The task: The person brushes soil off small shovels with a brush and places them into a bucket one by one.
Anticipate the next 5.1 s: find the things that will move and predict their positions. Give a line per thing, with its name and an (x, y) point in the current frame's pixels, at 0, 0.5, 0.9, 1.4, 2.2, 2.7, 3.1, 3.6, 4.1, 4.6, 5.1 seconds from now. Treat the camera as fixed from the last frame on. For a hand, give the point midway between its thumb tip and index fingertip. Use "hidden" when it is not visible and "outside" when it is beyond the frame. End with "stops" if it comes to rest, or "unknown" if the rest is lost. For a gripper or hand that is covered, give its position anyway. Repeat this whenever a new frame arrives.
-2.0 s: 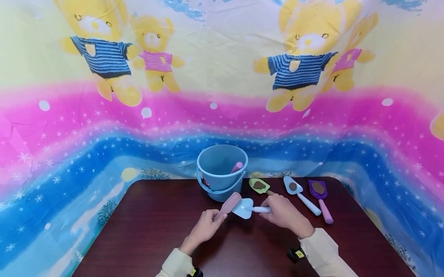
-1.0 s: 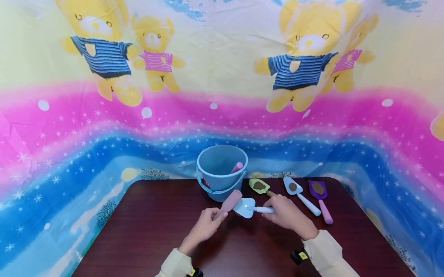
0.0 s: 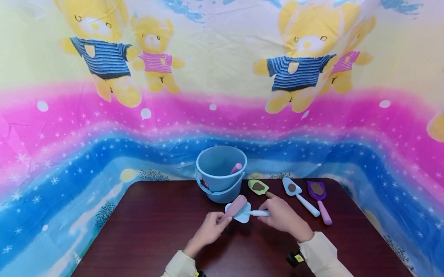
pink brush: (232, 210) (227, 208) (222, 207) (219, 206) (218, 204) (228, 204) (237, 207) (234, 206) (226, 203) (226, 202) (235, 204)
left hand: (232, 222) (227, 220) (222, 218) (220, 218) (219, 218) (229, 218) (238, 221) (235, 220) (228, 217) (227, 217) (236, 220)

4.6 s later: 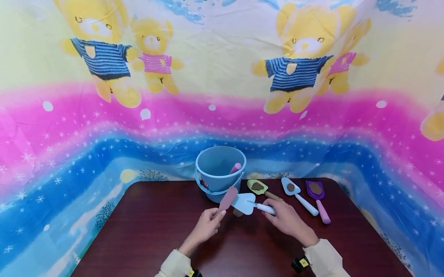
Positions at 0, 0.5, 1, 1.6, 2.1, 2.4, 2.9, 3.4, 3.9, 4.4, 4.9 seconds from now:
pink brush: (225, 202) (234, 204) (237, 205) (231, 204) (226, 203) (224, 203) stops
light blue shovel: (250, 205) (248, 205) (249, 206) (248, 205) (250, 205) (252, 205) (252, 204) (251, 192) (242, 169) (237, 153) (235, 155)
left hand: (227, 216) (235, 219) (239, 219) (232, 218) (228, 217) (225, 216) stops
right hand: (265, 212) (261, 214) (259, 214) (261, 213) (264, 213) (266, 213) (267, 212) (264, 202) (255, 176) (245, 157) (241, 156)

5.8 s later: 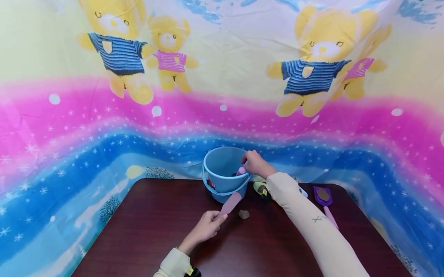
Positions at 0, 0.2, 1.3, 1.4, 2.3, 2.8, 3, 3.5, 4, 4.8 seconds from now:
pink brush: (228, 206) (228, 206) (230, 207) (230, 207) (230, 207) (230, 207) (231, 207) (233, 207) (237, 208) (249, 213)
green shovel with wooden handle: (260, 189) (260, 189) (260, 189) (260, 189) (271, 193) (273, 194) (273, 195) (271, 201) (266, 206) (250, 212)
left hand: (229, 219) (228, 219) (230, 220) (230, 220) (230, 221) (229, 221) (230, 220) (233, 221) (237, 222) (248, 229)
right hand: (244, 165) (244, 166) (271, 161) (274, 168) (278, 202) (281, 202) (281, 203) (275, 208) (272, 215) (265, 224)

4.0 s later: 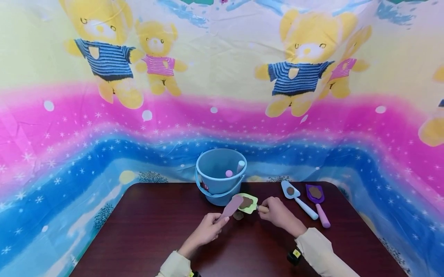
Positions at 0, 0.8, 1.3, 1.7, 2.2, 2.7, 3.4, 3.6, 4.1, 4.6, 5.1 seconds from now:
pink brush: (230, 209) (242, 213) (238, 214) (229, 211) (227, 213) (218, 209) (237, 213) (239, 215) (239, 214) (232, 211) (224, 208)
green shovel with wooden handle: (251, 205) (236, 211) (243, 218) (246, 216) (246, 217) (248, 217) (246, 218) (244, 219) (244, 219) (246, 217) (248, 215)
left hand: (230, 222) (241, 229) (235, 230) (226, 226) (223, 227) (217, 223) (235, 230) (239, 232) (238, 232) (230, 229) (225, 223)
right hand: (265, 214) (257, 223) (256, 224) (257, 224) (259, 224) (262, 225) (258, 224) (258, 225) (257, 225) (257, 224) (259, 222)

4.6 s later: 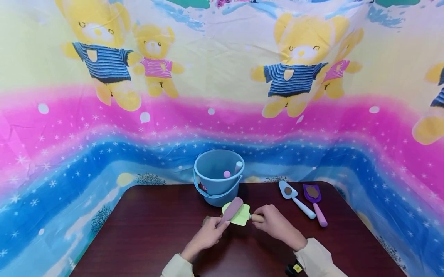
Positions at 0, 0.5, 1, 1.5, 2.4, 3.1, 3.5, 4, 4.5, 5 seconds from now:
pink brush: (230, 212) (223, 209) (223, 208) (234, 209) (231, 209) (222, 207) (219, 207) (218, 207) (218, 204) (224, 203)
green shovel with wooden handle: (243, 215) (245, 214) (246, 212) (242, 214) (243, 213) (246, 212) (247, 212) (249, 211) (250, 208) (245, 211)
left hand: (228, 229) (223, 224) (223, 224) (234, 226) (229, 225) (222, 222) (219, 222) (217, 222) (219, 220) (225, 219)
right hand: (255, 224) (257, 222) (258, 222) (253, 222) (254, 223) (257, 223) (258, 222) (264, 224) (262, 216) (257, 217)

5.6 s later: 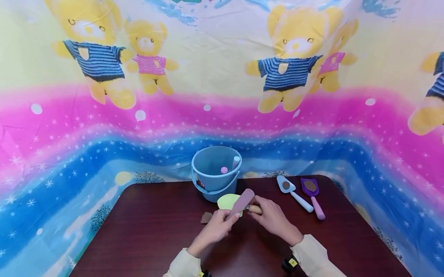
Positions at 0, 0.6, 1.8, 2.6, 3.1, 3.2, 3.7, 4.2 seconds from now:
pink brush: (240, 204) (233, 204) (216, 200) (226, 201) (226, 202) (225, 202) (220, 200) (216, 200)
green shovel with wooden handle: (233, 204) (244, 205) (248, 201) (241, 205) (241, 204) (241, 204) (244, 202) (247, 201)
left hand: (241, 219) (233, 221) (217, 215) (228, 215) (228, 215) (227, 215) (220, 215) (217, 215)
right hand: (251, 211) (254, 209) (261, 206) (252, 210) (251, 209) (253, 208) (256, 208) (260, 206)

